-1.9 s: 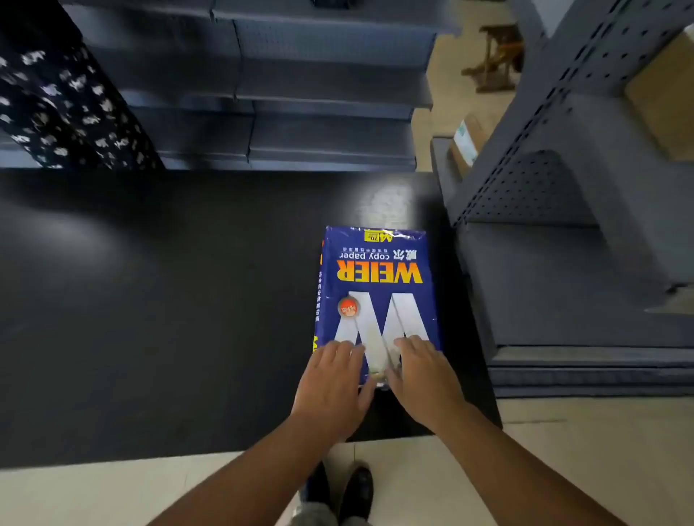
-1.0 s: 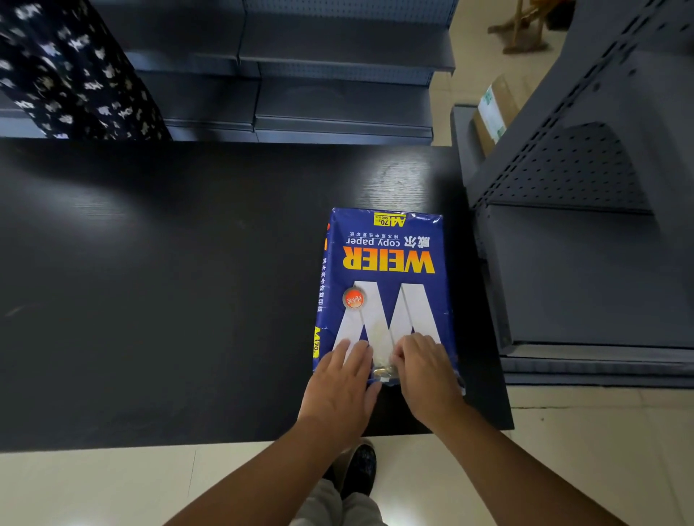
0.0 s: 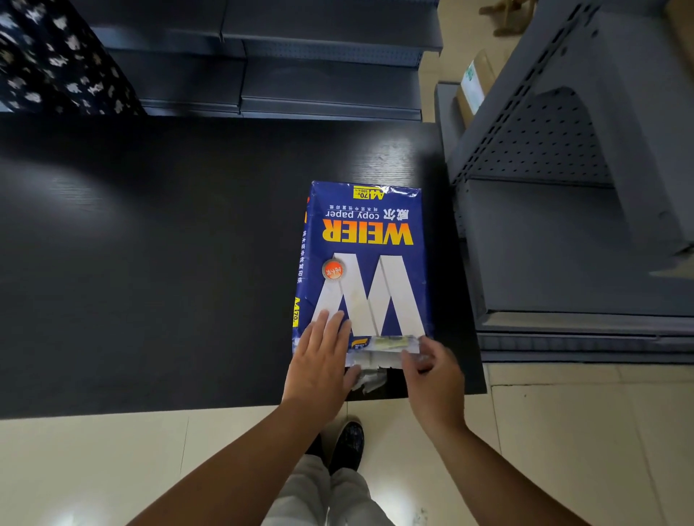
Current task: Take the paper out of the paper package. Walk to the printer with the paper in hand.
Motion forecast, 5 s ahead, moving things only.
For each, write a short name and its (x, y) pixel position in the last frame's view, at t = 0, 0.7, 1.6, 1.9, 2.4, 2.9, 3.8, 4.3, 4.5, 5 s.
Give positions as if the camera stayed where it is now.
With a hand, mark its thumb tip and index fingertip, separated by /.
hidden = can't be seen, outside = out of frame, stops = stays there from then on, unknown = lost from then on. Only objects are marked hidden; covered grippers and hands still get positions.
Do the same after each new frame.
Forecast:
stack of white paper: (382, 359) (383, 360) (381, 362) (371, 379) (368, 417) (380, 500) outside outside outside outside
left hand: (361, 364)/(346, 319) (361, 362)/(347, 319) (353, 372)/(338, 323) (339, 396)/(311, 341) (311, 372)/(290, 347) (310, 495)/(311, 450) outside outside outside unknown
right hand: (406, 353)/(420, 336) (410, 347)/(423, 341) (413, 374)/(416, 375) (413, 386)/(409, 371) (425, 431)/(413, 422) (437, 496)/(440, 444) outside outside outside outside

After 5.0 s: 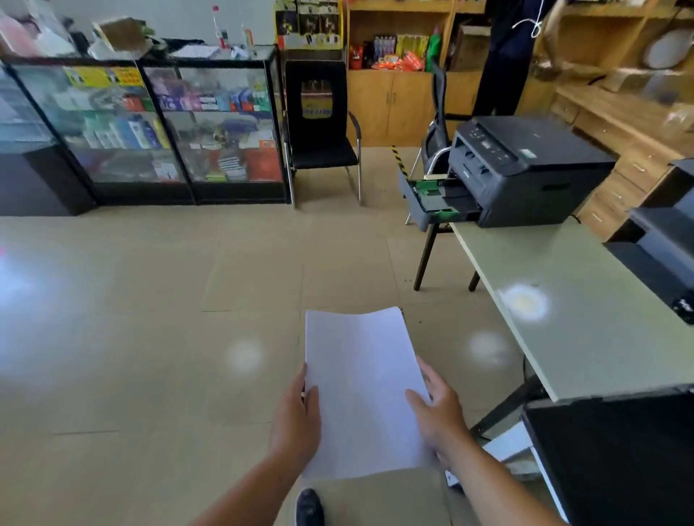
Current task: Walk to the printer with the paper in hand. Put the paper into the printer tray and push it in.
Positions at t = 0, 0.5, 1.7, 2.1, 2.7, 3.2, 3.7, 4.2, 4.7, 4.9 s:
stack of white paper: (363, 393) (349, 275) (391, 152) (414, 166) (431, 181) (433, 185) (440, 180) stops
left hand: (313, 388)/(309, 360) (314, 281)/(309, 267) (373, 155)/(374, 150) (406, 164)/(415, 161) (422, 177)/(429, 179) (424, 183)/(431, 184) (432, 176)/(440, 178) (430, 172)/(435, 176) (422, 181)/(432, 178) (424, 183)/(432, 180)
right hand: (413, 394)/(415, 359) (387, 280)/(387, 259) (411, 171)/(419, 161) (425, 189)/(437, 185) (436, 202)/(449, 208) (438, 204)/(452, 210) (449, 201)/(461, 206) (448, 197)/(467, 200) (441, 212)/(460, 216) (449, 209)/(448, 208)

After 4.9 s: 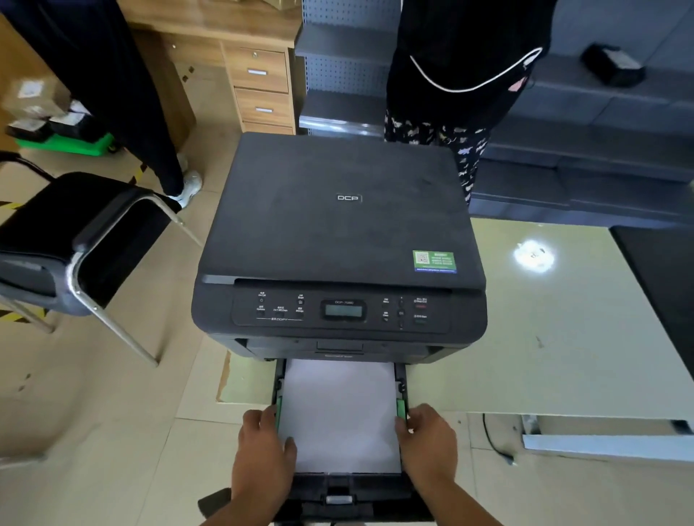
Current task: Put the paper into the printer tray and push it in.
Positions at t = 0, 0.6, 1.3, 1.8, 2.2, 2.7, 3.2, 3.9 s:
black printer paper tray: (339, 485) (339, 485) (339, 485) (339, 485) (334, 486) (332, 461) (335, 449) (337, 365)
left hand: (288, 441)/(274, 409) (286, 443)/(272, 410) (288, 432)/(286, 409) (288, 437)/(277, 409) outside outside/(304, 516) outside/(310, 498) (297, 407)/(292, 364)
right hand: (401, 420)/(408, 429) (399, 425)/(406, 438) (402, 428)/(405, 443) (395, 425)/(404, 435) outside (340, 518)/(346, 525) outside/(351, 505) (348, 409)/(354, 373)

